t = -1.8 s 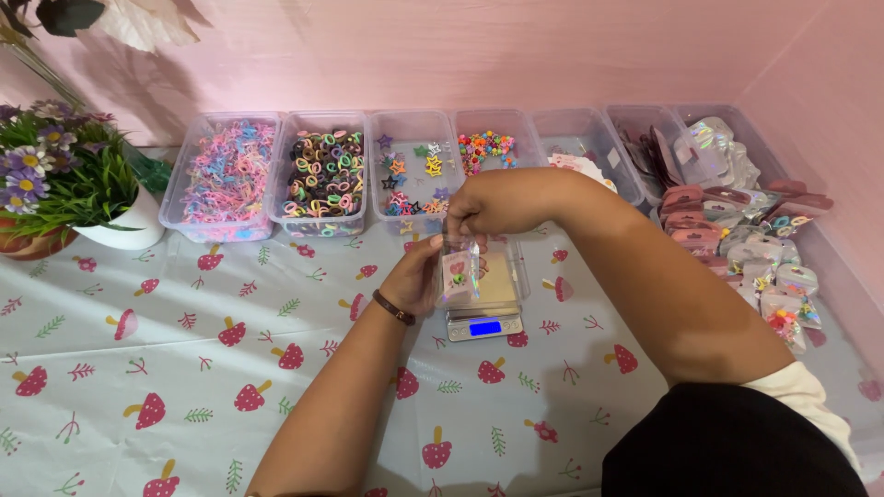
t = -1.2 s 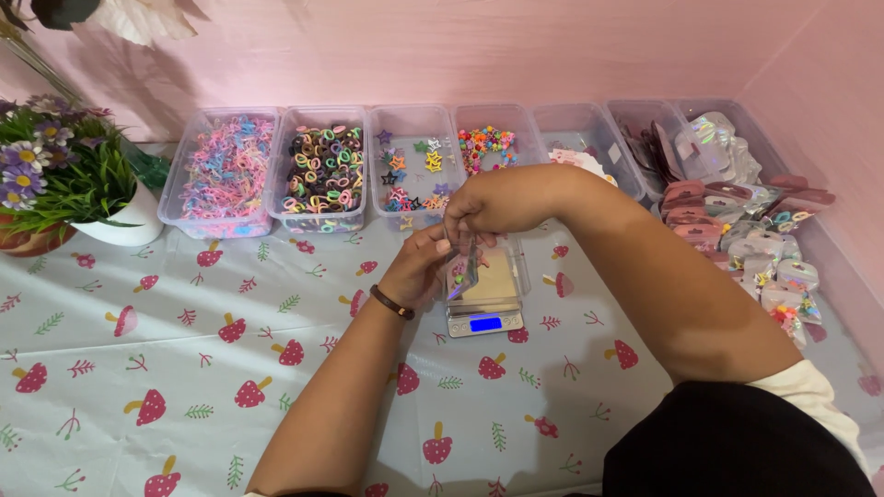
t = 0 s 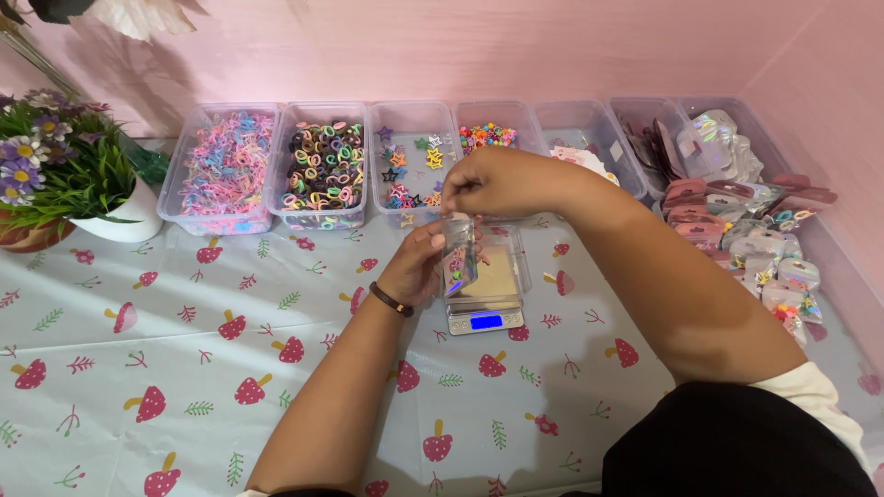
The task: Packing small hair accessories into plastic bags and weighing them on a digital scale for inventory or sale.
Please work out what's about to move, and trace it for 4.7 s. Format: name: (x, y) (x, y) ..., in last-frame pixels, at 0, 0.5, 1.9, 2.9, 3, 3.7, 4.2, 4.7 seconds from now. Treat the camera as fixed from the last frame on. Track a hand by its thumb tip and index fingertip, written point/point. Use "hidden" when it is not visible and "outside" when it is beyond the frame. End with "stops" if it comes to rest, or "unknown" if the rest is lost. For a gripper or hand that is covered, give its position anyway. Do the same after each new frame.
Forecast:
small clear plastic bag with printed card: (459, 257) (453, 256) (459, 270) (447, 252) (445, 252) (437, 250) stops
left hand: (445, 235)/(472, 221) (435, 230)/(466, 219) (448, 248)/(466, 242) (432, 229)/(470, 226) (427, 227)/(467, 222) (415, 226)/(461, 218) stops
right hand: (456, 203)/(451, 216) (460, 211)/(447, 204) (441, 236)/(474, 258) (502, 174)/(498, 170) (508, 174)/(504, 168) (487, 172)/(476, 175) (490, 185)/(485, 185) (489, 176)/(480, 174)

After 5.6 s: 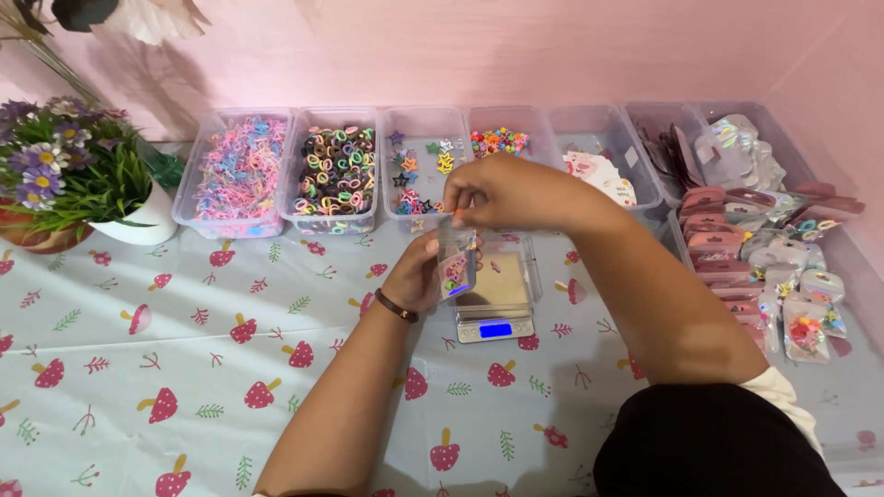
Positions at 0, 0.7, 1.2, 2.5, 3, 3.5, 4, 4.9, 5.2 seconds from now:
small clear plastic bag with printed card: (457, 262) (458, 269) (455, 265) (440, 250) (440, 250) (441, 257) (441, 258) (433, 253) (434, 253)
small orange hair clip: hidden (453, 264) (451, 271) (435, 263) (436, 264) (435, 265) (434, 269) (425, 267) (426, 265)
small magenta hair clip: hidden hidden hidden hidden (500, 161) (472, 202) (440, 252) (432, 250) (433, 250)
left hand: (439, 240)/(470, 231) (440, 247)/(467, 241) (442, 253)/(466, 238) (421, 237)/(458, 216) (423, 239)/(460, 219) (424, 238)/(450, 226) (422, 238)/(453, 232) (411, 240)/(461, 225) (410, 239)/(459, 226)
right hand: (455, 225)/(451, 214) (452, 228)/(452, 225) (446, 223)/(467, 231) (505, 188)/(498, 189) (501, 162)/(495, 159) (444, 223)/(441, 225) (441, 224)/(444, 230) (515, 201)/(503, 193) (509, 207)/(505, 205)

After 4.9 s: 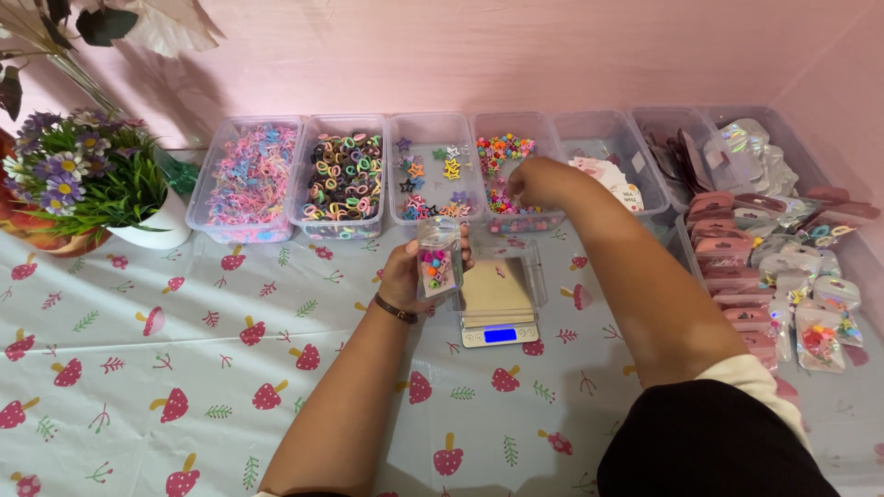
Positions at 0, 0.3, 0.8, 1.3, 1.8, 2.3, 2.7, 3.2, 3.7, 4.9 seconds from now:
small clear plastic bag with printed card: (439, 258) (440, 258) (439, 260) (439, 257) (442, 256) (446, 258) (444, 260) (444, 263) (446, 266) (494, 250)
small pink hair clip: hidden hidden hidden hidden (486, 182) (447, 210) hidden hidden hidden hidden
left hand: (417, 245)/(467, 231) (416, 245)/(466, 232) (417, 247)/(465, 231) (418, 245)/(466, 230) (424, 243)/(466, 229) (432, 243)/(463, 232) (429, 242)/(460, 233) (428, 244)/(458, 235) (426, 249)/(456, 243) (498, 253)/(492, 240)
right hand: (522, 207)/(510, 199) (516, 213)/(512, 211) (522, 186)/(513, 183) (510, 190)/(504, 188) (495, 187)/(485, 176) (460, 216)/(458, 220) (458, 226)/(447, 227) (441, 233)/(443, 232) (443, 237)/(444, 259) (504, 249)/(507, 230)

